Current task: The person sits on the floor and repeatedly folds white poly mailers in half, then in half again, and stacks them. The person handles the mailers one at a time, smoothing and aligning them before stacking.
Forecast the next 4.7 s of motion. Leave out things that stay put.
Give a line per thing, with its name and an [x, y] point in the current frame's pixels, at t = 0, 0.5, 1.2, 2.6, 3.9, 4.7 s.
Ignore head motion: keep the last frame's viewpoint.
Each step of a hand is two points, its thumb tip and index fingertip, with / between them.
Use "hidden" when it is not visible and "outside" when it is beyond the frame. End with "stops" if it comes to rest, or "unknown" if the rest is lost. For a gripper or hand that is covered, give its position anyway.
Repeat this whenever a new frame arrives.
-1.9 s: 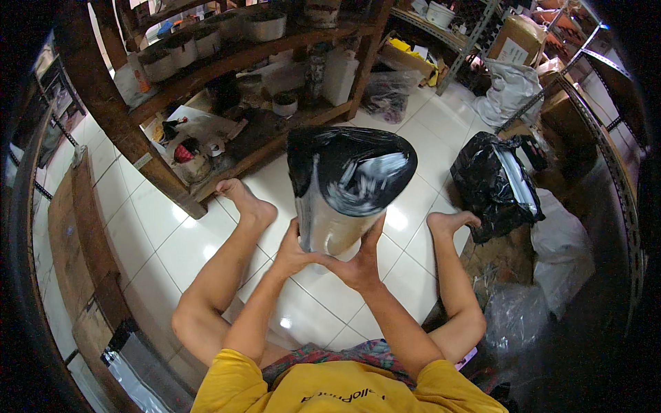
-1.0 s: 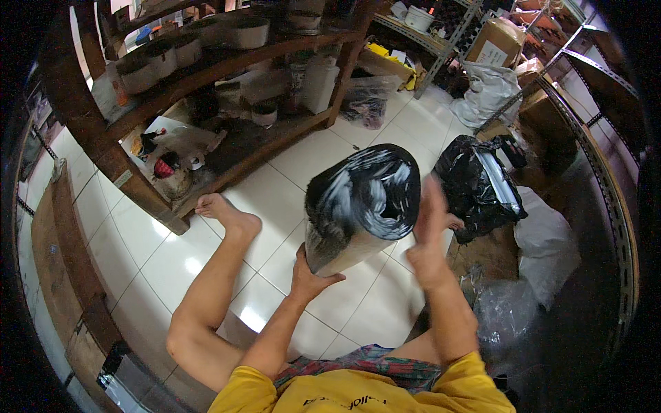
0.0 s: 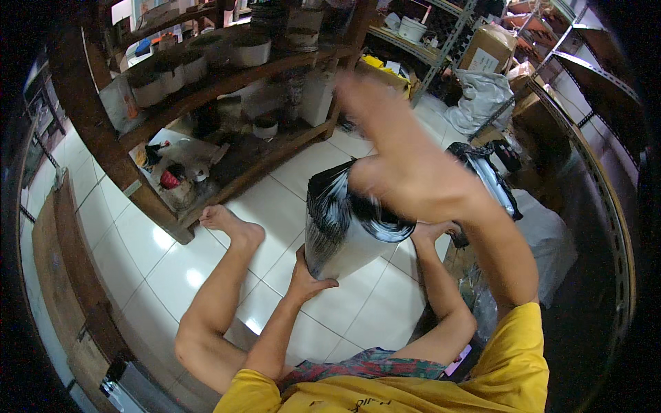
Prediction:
stack of white poly mailers with black flaps: [349, 225] [347, 229] [358, 219] [349, 220] [358, 221] [330, 216]
left hand: [340, 286]/[307, 240] [339, 284]/[301, 240] [338, 282]/[305, 241] [339, 281]/[309, 243] [338, 279]/[308, 244] [322, 272]/[297, 239]
right hand: [324, 200]/[328, 112] [318, 202]/[317, 112] [335, 132]/[343, 85] [328, 240]/[316, 133] [347, 170]/[346, 100] [421, 230]/[431, 162]

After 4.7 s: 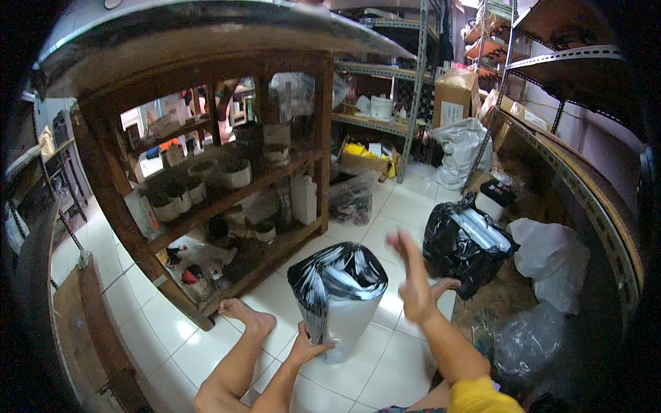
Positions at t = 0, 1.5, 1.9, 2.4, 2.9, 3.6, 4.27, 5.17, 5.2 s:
stack of white poly mailers with black flaps: [339, 297] [339, 343] [343, 342] [353, 341] [353, 339] [358, 337] [364, 335] stops
left hand: [335, 345]/[312, 319] [325, 362]/[322, 363] [324, 360]/[320, 361] [323, 360]/[316, 364] [317, 356]/[303, 357] [315, 358]/[305, 354] [326, 353]/[316, 353] stops
right hand: [379, 296]/[391, 238] [360, 354]/[365, 332] [365, 350]/[361, 338] [396, 327]/[405, 321] [395, 333]/[401, 323] [400, 332]/[398, 325] [409, 311]/[411, 308] [411, 311]/[416, 310] [411, 312]/[416, 310]

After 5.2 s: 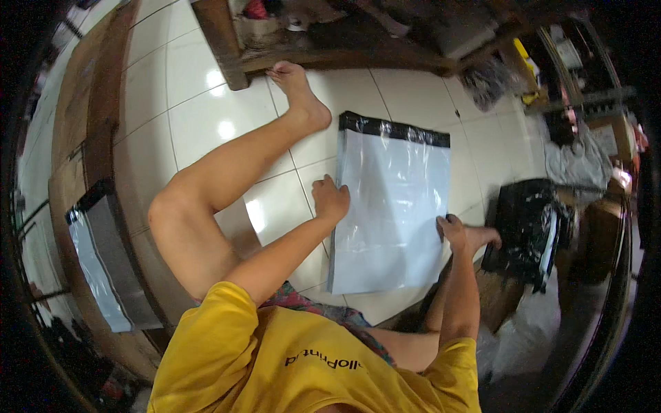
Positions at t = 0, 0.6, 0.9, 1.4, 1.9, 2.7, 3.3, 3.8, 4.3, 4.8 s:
left hand: [346, 192]/[335, 186] [338, 224]/[332, 223] [335, 251]/[328, 251] [333, 245]/[327, 239] [382, 123]/[378, 113] [383, 200]/[396, 176] [344, 290]/[364, 279] [336, 289]/[353, 279] [336, 289]/[356, 279] [343, 296]/[362, 280]
right hand: [441, 221]/[444, 222] [431, 238]/[437, 237] [432, 253]/[437, 251] [434, 253]/[441, 250] [378, 284]/[374, 283] [402, 271]/[414, 257] [391, 269]/[398, 254] [359, 266]/[378, 245] [400, 265]/[418, 246] [397, 252]/[426, 245]

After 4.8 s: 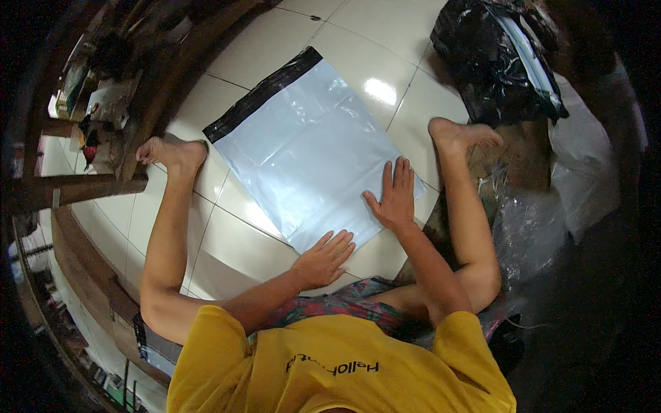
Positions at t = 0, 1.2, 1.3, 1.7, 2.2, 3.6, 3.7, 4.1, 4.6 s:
left hand: [345, 270]/[351, 244] [354, 113]/[360, 87] [355, 112]/[360, 86] [357, 118]/[362, 89] [333, 221]/[336, 185] [287, 125]/[280, 106] [290, 128]/[281, 107] [293, 127]/[286, 108] [326, 128]/[331, 115]
right hand: [365, 192]/[390, 162] [357, 211]/[379, 176] [336, 229]/[355, 194] [309, 253]/[332, 218] [311, 249]/[335, 213] [311, 248]/[334, 213] [315, 242]/[340, 207] [337, 208]/[367, 179] [336, 213]/[367, 183]

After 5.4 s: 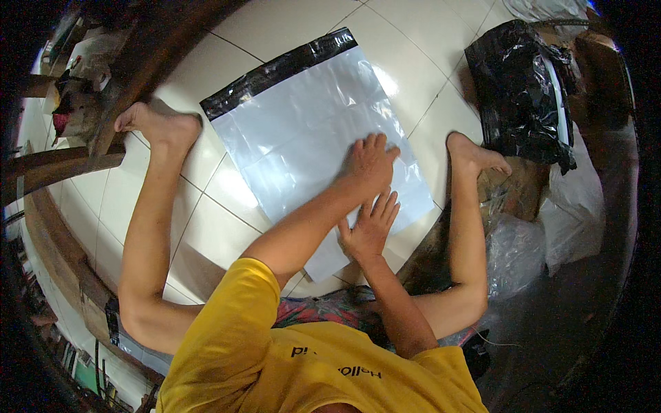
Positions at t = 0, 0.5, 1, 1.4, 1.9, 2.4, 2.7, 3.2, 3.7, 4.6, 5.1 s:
stack of white poly mailers with black flaps: [317, 151] [323, 155] [328, 155] [325, 158] [328, 159] [337, 175] [314, 173] [316, 168] [292, 174] [310, 169] [289, 174]
left hand: [387, 159]/[390, 148] [353, 75]/[356, 63] [295, 69]/[283, 52] [299, 69]/[288, 49] [296, 71]/[288, 61] [249, 150]/[243, 145] [254, 149]/[247, 146] [256, 149]/[251, 145] [255, 161]/[249, 158] [256, 162]/[256, 153] [258, 162]/[246, 159]
right hand: [339, 215]/[374, 188] [340, 217]/[374, 190] [379, 234]/[376, 237] [374, 234]/[374, 234] [375, 237]/[379, 230] [420, 196]/[429, 187] [333, 200]/[366, 175] [377, 185]/[393, 167] [310, 173]/[349, 147] [350, 174]/[370, 153] [298, 164]/[335, 140]

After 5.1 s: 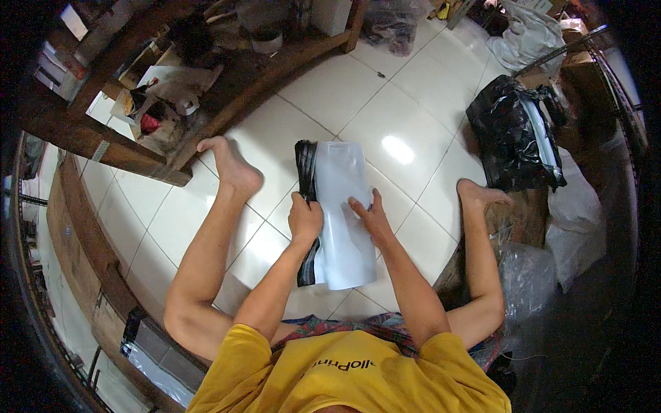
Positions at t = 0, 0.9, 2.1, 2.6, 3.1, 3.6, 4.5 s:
stack of white poly mailers with black flaps: [337, 214] [353, 169] [345, 195] [339, 193] [353, 194] [348, 194] [340, 207]
left hand: [313, 202]/[302, 200] [309, 211]/[303, 202] [302, 206]/[299, 195] [301, 206]/[300, 197] [308, 212]/[307, 203] [284, 170]/[278, 159] [243, 152]/[237, 144]
right hand: [346, 204]/[371, 191] [283, 278]/[272, 153] [319, 234]/[326, 103] [341, 230]/[367, 113] [340, 246]/[355, 234] [401, 214]/[403, 208] [350, 230]/[354, 224]

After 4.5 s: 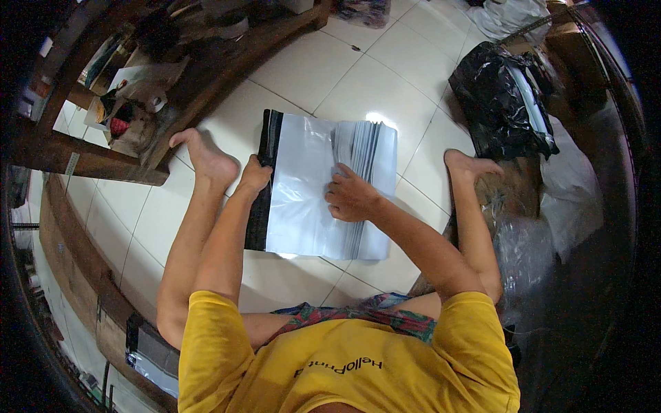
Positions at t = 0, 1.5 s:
stack of white poly mailers with black flaps: [322, 186] [340, 192]
left hand: [217, 140]/[210, 133] [263, 170]/[253, 171]
right hand: [335, 210]/[339, 202] [409, 200]/[420, 205]

